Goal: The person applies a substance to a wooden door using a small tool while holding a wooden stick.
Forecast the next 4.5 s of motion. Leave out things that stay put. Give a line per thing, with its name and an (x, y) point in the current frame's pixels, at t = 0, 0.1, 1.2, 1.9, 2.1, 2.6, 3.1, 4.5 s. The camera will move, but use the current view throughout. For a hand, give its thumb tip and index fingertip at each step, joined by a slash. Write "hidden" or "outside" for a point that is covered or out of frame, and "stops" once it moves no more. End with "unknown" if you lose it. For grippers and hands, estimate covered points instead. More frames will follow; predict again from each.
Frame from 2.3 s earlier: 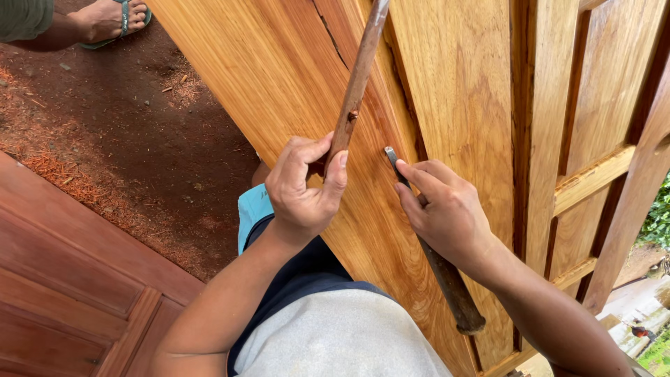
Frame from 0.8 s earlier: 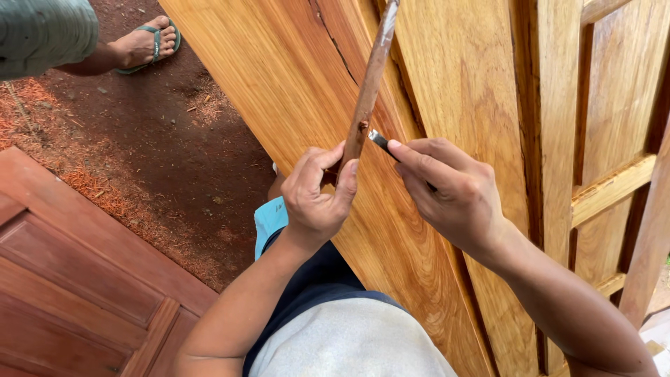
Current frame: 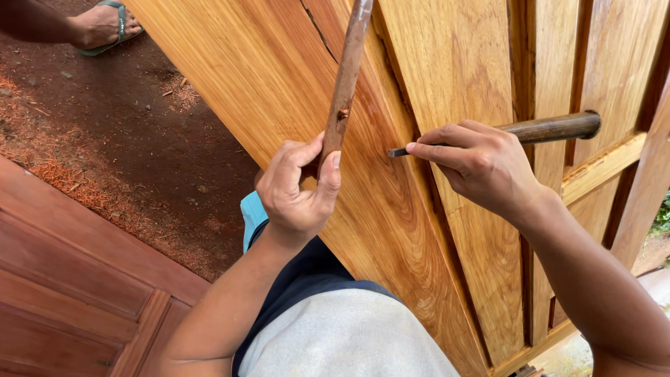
wooden-handled metal chisel: (505, 134) (503, 133) (446, 250) (475, 174) (508, 123) (503, 119) (470, 189) (459, 181)
right hand: (431, 145)/(408, 148) (431, 143)/(407, 147) (402, 180)/(396, 166) (436, 155)/(428, 143) (433, 139)/(416, 146) (426, 139)/(412, 151) (427, 168)/(415, 153) (419, 155)/(408, 141)

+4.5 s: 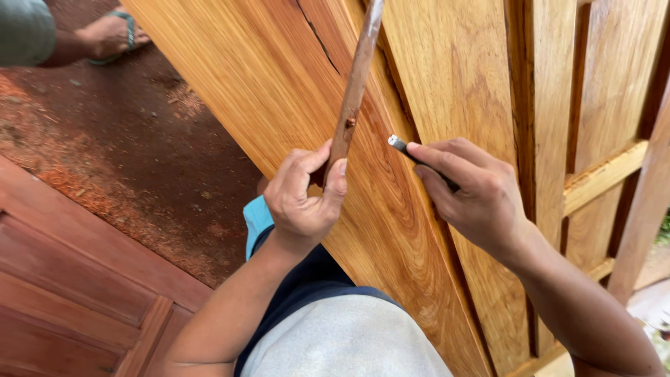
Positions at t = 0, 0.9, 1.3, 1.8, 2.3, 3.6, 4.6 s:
flat pointed wooden stick: (355, 94) (361, 100) (360, 101) (360, 101) (359, 101) (369, 314) (337, 272)
wooden-handled metal chisel: (459, 188) (514, 143) (504, 143) (468, 257) (463, 270) outside (383, 376)
left hand: (342, 164)/(330, 148) (343, 165)/(332, 152) (343, 166)/(333, 154) (342, 162)/(333, 146) (342, 161)/(333, 148) (342, 349)/(341, 336) (295, 316)/(298, 300)
right hand: (420, 163)/(408, 148) (434, 157)/(415, 158) (439, 153)/(407, 157) (415, 188)/(408, 177) (408, 199)/(405, 190) outside (357, 329)/(346, 309)

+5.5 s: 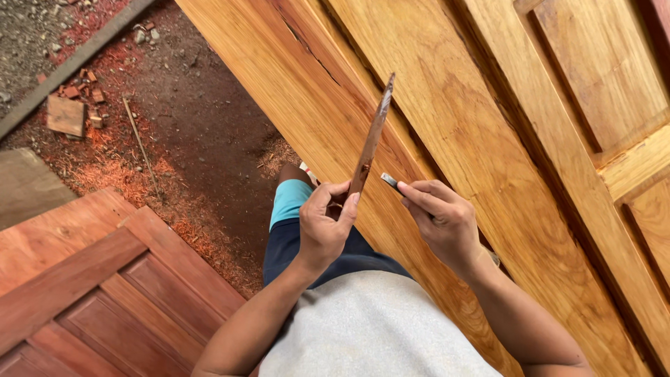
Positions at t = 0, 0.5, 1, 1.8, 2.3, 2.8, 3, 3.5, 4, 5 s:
flat pointed wooden stick: (371, 147) (377, 137) (345, 99) (346, 98) (346, 102) (345, 100) (344, 100) (346, 101) (351, 104) (346, 103)
wooden-handled metal chisel: (440, 220) (435, 204) (477, 113) (490, 124) (452, 202) (475, 208) (456, 186) (459, 209) (430, 159) (479, 120)
left hand: (356, 194)/(352, 185) (363, 183)/(359, 174) (342, 139)/(338, 133) (341, 141)/(337, 135) (342, 141)/(338, 135) (343, 142)/(337, 136) (342, 143)/(337, 136) (343, 144)/(338, 137) (350, 149)/(343, 143) (345, 146)/(340, 141)
right hand: (403, 198)/(396, 188) (398, 184)/(388, 180) (427, 134)/(415, 138) (427, 139)/(417, 143) (411, 164)/(402, 153) (415, 170)/(411, 166) (422, 153)/(412, 135) (408, 169)/(402, 159) (397, 151)/(388, 141) (427, 139)/(417, 144)

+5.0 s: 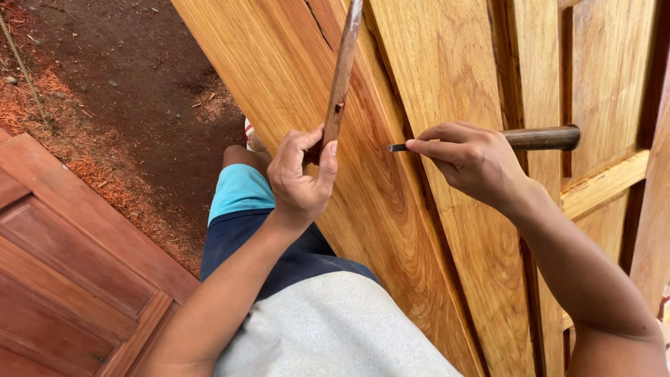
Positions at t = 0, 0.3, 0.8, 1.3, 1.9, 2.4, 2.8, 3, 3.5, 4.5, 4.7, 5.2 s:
flat pointed wooden stick: (341, 82) (342, 83) (341, 84) (343, 85) (339, 90) (376, 136) (383, 140) (379, 136) (386, 137) (357, 102) stops
wooden-handled metal chisel: (496, 140) (493, 135) (507, 165) (437, 234) (469, 240) (427, 213) (437, 232) (439, 223) (431, 220) (491, 140) (496, 147) (444, 236)
left hand: (330, 141)/(324, 132) (331, 141)/(324, 132) (330, 143)/(323, 132) (331, 143)/(324, 134) (331, 147)/(323, 135) (355, 192)/(359, 176) (352, 199)/(355, 183) (347, 196)/(348, 180) (355, 198)/(354, 185) (336, 160)/(332, 147) stops
right hand: (427, 146)/(415, 150) (422, 146)/(408, 152) (426, 151)/(416, 155) (401, 177)/(397, 162) (419, 177)/(410, 160) (393, 192)/(388, 183) (413, 197)/(400, 183) (412, 192)/(405, 174) (396, 197)/(386, 192) (426, 149)/(410, 154) (426, 151)/(410, 156) (405, 181)/(400, 165)

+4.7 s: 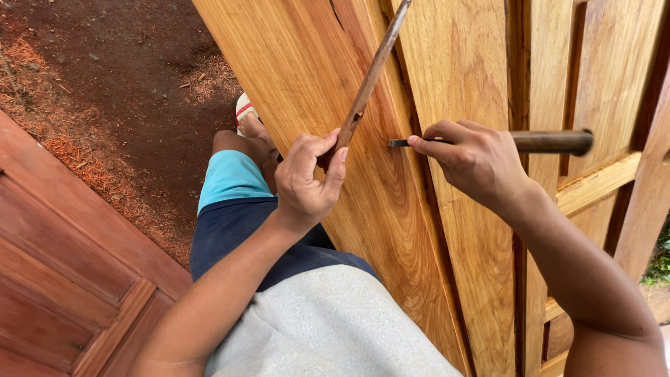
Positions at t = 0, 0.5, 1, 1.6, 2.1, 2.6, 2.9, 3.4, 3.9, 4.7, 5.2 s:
flat pointed wooden stick: (366, 88) (367, 88) (365, 88) (367, 89) (366, 89) (366, 91) (353, 100) (350, 173) (368, 159) (385, 150) (367, 97)
wooden-handled metal chisel: (505, 141) (446, 231) (465, 246) (489, 158) (460, 194) (449, 243) (463, 238) (406, 238) (422, 256) (423, 237) (503, 164)
left hand: (343, 148)/(338, 136) (343, 149)/(338, 138) (342, 148)/(337, 137) (343, 147)/(339, 135) (344, 148)/(339, 136) (343, 148)/(338, 137) (335, 161)/(328, 147) (332, 223)/(330, 213) (341, 215)/(342, 202) (360, 208)/(357, 200) (346, 156)/(341, 146)
right hand: (432, 143)/(415, 148) (408, 173)/(403, 157) (408, 184)/(407, 174) (427, 151)/(414, 153) (424, 172)/(416, 162) (406, 183)/(403, 174) (430, 185)/(423, 168) (377, 222)/(373, 212) (393, 223)/(379, 215) (392, 214)/(383, 206) (440, 158)/(424, 158)

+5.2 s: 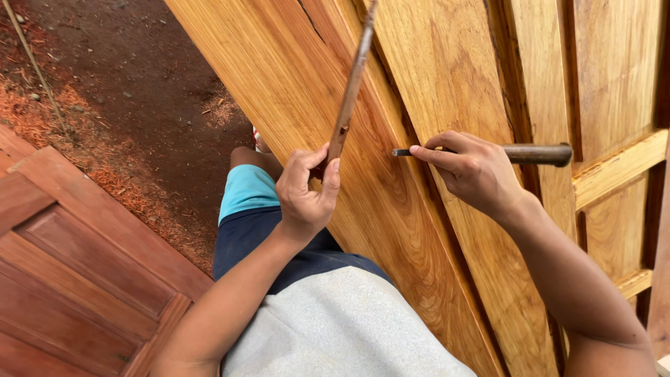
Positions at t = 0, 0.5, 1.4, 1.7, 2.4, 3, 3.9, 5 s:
flat pointed wooden stick: (349, 103) (349, 103) (348, 104) (341, 102) (348, 101) (349, 103) (338, 106) (395, 141)
wooden-handled metal chisel: (496, 154) (506, 158) (462, 238) (429, 187) (503, 154) (514, 177) (472, 251) (467, 224)
left hand: (335, 159)/(330, 150) (334, 160)/(328, 149) (333, 162)/(328, 151) (330, 160)/(322, 150) (337, 158)/(329, 148) (335, 160)/(329, 149) (332, 161)/(323, 151) (367, 200)/(363, 187)
right hand: (433, 154)/(417, 155) (431, 154)/(415, 158) (417, 180)/(407, 166) (394, 165)/(383, 155) (435, 153)/(421, 156) (434, 161)/(418, 162) (416, 189)/(411, 177) (410, 194)/(396, 193)

